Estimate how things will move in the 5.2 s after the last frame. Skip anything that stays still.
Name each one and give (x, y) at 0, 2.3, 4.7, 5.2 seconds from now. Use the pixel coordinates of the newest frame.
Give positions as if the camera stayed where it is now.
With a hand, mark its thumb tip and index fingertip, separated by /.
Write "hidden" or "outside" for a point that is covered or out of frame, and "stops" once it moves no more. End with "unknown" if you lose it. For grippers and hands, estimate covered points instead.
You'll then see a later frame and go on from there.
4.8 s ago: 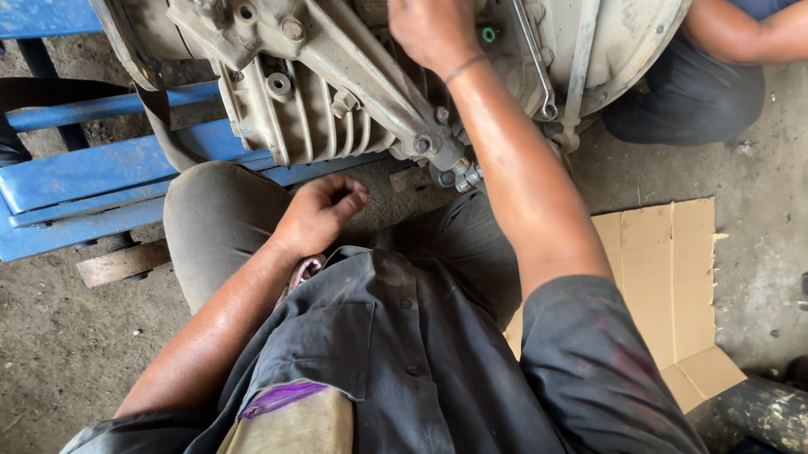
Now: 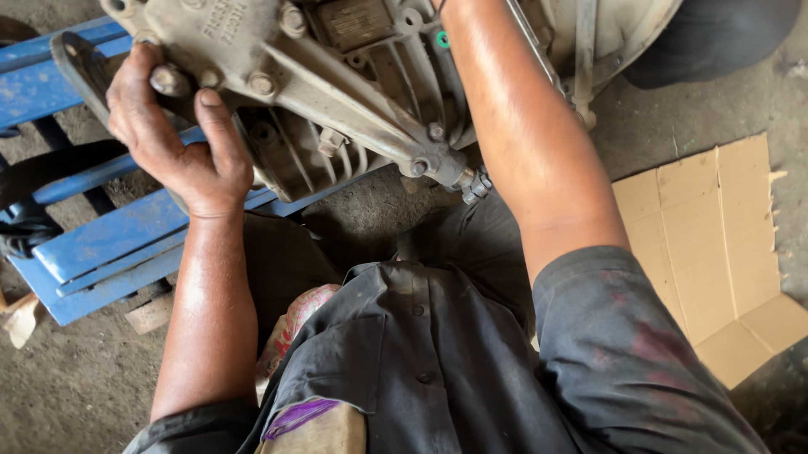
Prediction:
left hand: (210, 90)/(144, 48) (233, 136)/(173, 105) (305, 184)/(317, 182) (307, 192)/(323, 181)

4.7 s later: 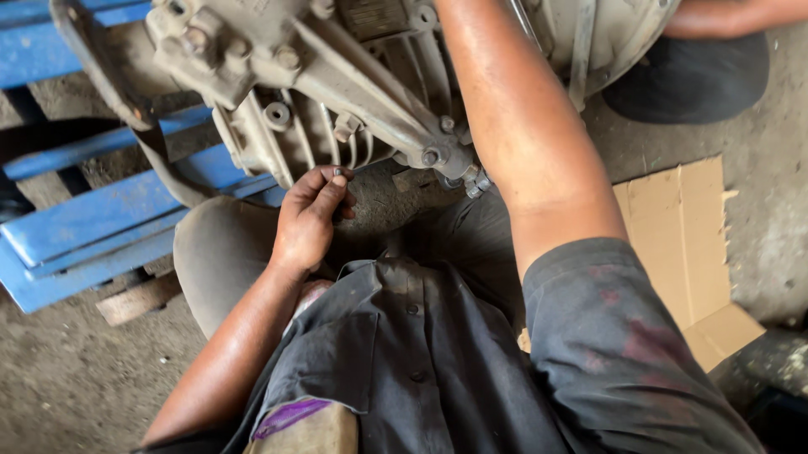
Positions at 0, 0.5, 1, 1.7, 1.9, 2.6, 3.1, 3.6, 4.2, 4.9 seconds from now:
small steel bolt: (338, 173) (355, 171) (367, 170) (386, 183) (384, 181) (379, 174) (341, 93) outside hidden hidden
small steel bolt: hidden hidden hidden hidden hidden (405, 191) (388, 211) (386, 214) (381, 219) (411, 187)
left hand: (341, 180)/(350, 178) (342, 188)/(355, 178) (339, 191)/(355, 169) (337, 192)/(352, 174) (332, 193)/(353, 175) (331, 181)/(341, 178) (210, 114)/(230, 98) outside outside (357, 193)/(359, 183)

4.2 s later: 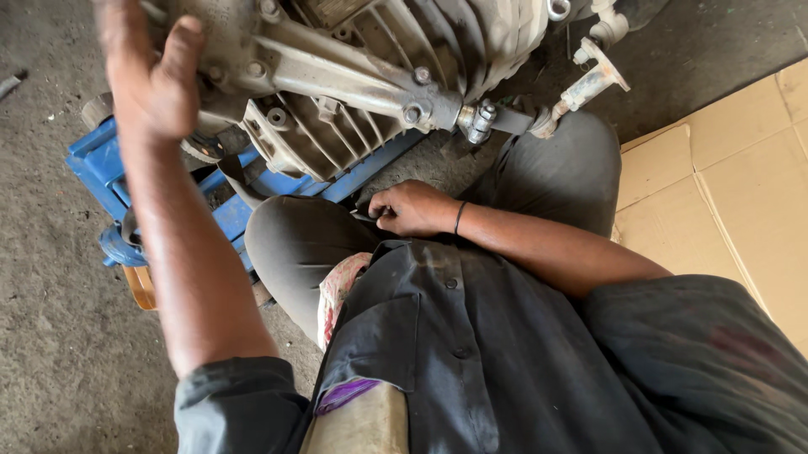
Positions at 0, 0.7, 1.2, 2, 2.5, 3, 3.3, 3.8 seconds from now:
silver ring wrench: (557, 8) (557, 8) (557, 8) (557, 8) outside outside outside outside
small steel bolt: (383, 213) (328, 191) (86, 47) (128, 41) (109, 88) stops
left hand: (184, 31)/outside (343, 197)/(347, 187) (133, 42)/(139, 31) (154, 55)/(100, 18) (379, 28)/outside outside outside outside
right hand: (382, 225)/(376, 215) (354, 187)/(339, 157) (363, 218)/(358, 209) (373, 192)/(366, 185) outside outside/(470, 2) (436, 30)/(425, 22) outside

